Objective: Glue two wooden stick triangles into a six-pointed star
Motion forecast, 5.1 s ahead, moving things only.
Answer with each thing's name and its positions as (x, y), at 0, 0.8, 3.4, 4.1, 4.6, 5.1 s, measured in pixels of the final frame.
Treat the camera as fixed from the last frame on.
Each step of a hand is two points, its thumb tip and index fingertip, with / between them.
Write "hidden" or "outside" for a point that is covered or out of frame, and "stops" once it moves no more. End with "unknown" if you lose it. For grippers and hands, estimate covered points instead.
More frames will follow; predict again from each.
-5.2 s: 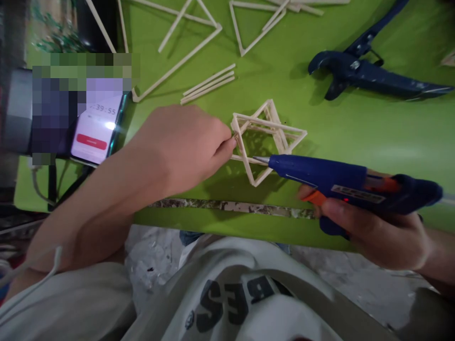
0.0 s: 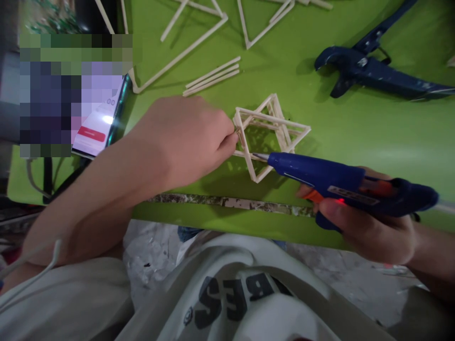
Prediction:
wooden stick six-pointed star: (268, 135) (268, 135) (243, 101) (251, 95) (258, 92) outside
blue hot glue gun: (347, 189) (339, 184) hidden (452, 154) outside outside
left hand: (225, 137)/(204, 157) (222, 138)/(204, 157) (221, 103)/(208, 117) (233, 97)/(215, 105) (233, 82)/(215, 95) (233, 29)/(222, 56)
right hand: (307, 204)/(307, 205) (296, 203)/(311, 214) unknown

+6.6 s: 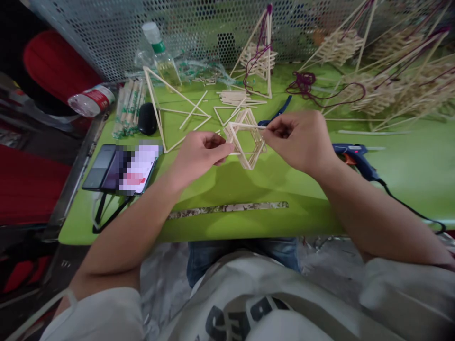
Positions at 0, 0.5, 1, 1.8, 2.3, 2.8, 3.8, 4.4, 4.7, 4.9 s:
wooden stick six-pointed star: (246, 137) (244, 134) (238, 118) (237, 119) (235, 146) stops
left hand: (234, 146)/(226, 154) (232, 139)/(224, 145) (217, 126)/(215, 135) (217, 127)/(214, 135) (223, 144)/(216, 152) (219, 135)/(219, 137) (268, 198)/(270, 203) (247, 201)/(266, 188) (254, 173)/(259, 181) (245, 152)/(251, 154)
right hand: (262, 133)/(270, 142) (279, 109)/(284, 121) (265, 113)/(279, 122) (334, 91)/(337, 89) unknown

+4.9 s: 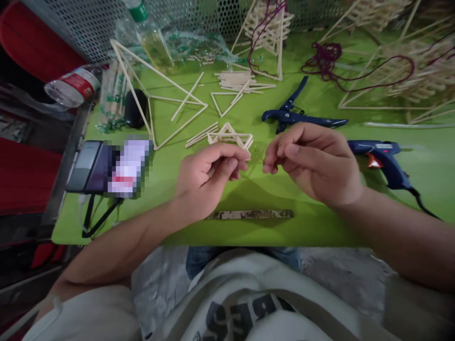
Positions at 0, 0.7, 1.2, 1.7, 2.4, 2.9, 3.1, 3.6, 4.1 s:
left hand: (242, 157)/(250, 160) (255, 182)/(261, 168) (238, 168)/(252, 173) (225, 139)/(222, 143) (248, 199)/(261, 218) (241, 168)/(230, 163) (228, 149)/(217, 149) (239, 155)/(227, 151) (244, 164)/(238, 168)
right hand: (281, 147)/(282, 157) (276, 246)/(232, 189) (243, 242)/(231, 188) (239, 241)/(233, 197) (252, 293)/(243, 243) (262, 270)/(246, 224) (285, 236)/(285, 177) (275, 165)/(274, 144) (237, 210)/(235, 184)

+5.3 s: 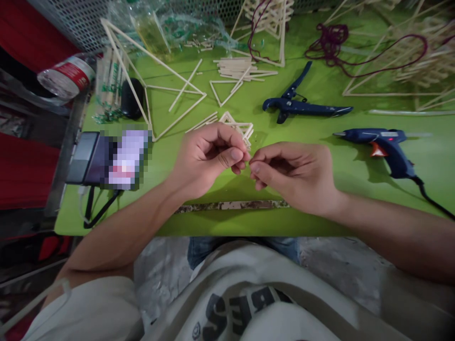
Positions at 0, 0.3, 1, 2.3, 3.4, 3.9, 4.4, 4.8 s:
wooden stick six-pointed star: (235, 130) (235, 130) (235, 130) (235, 130) (235, 130) (227, 137) (231, 156) (232, 156)
left hand: (257, 153)/(244, 155) (264, 155)/(244, 155) (270, 173)/(257, 169) (261, 164)/(252, 170) (209, 119)/(218, 126) (200, 139)/(200, 146) (212, 136)/(206, 142) (210, 134)/(212, 141)
right hand: (240, 169)/(250, 173) (253, 171)/(259, 167) (263, 166)/(263, 161) (253, 171)/(255, 163) (261, 128)/(257, 147) (257, 147)/(252, 112) (260, 157)/(256, 149) (243, 154)/(262, 167)

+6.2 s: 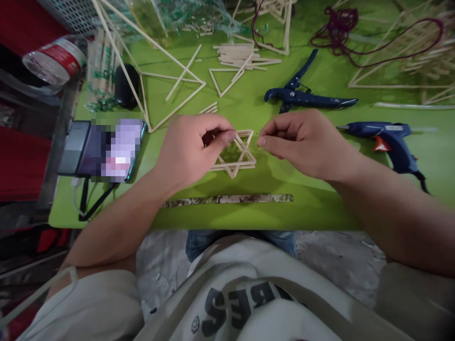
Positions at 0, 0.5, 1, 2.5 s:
left hand: (234, 134)/(231, 139) (250, 139)/(242, 148) (244, 134)/(246, 142) (241, 139)/(244, 149)
right hand: (242, 143)/(263, 152) (257, 148)/(268, 153) (261, 163)/(260, 170) (280, 163)/(281, 172)

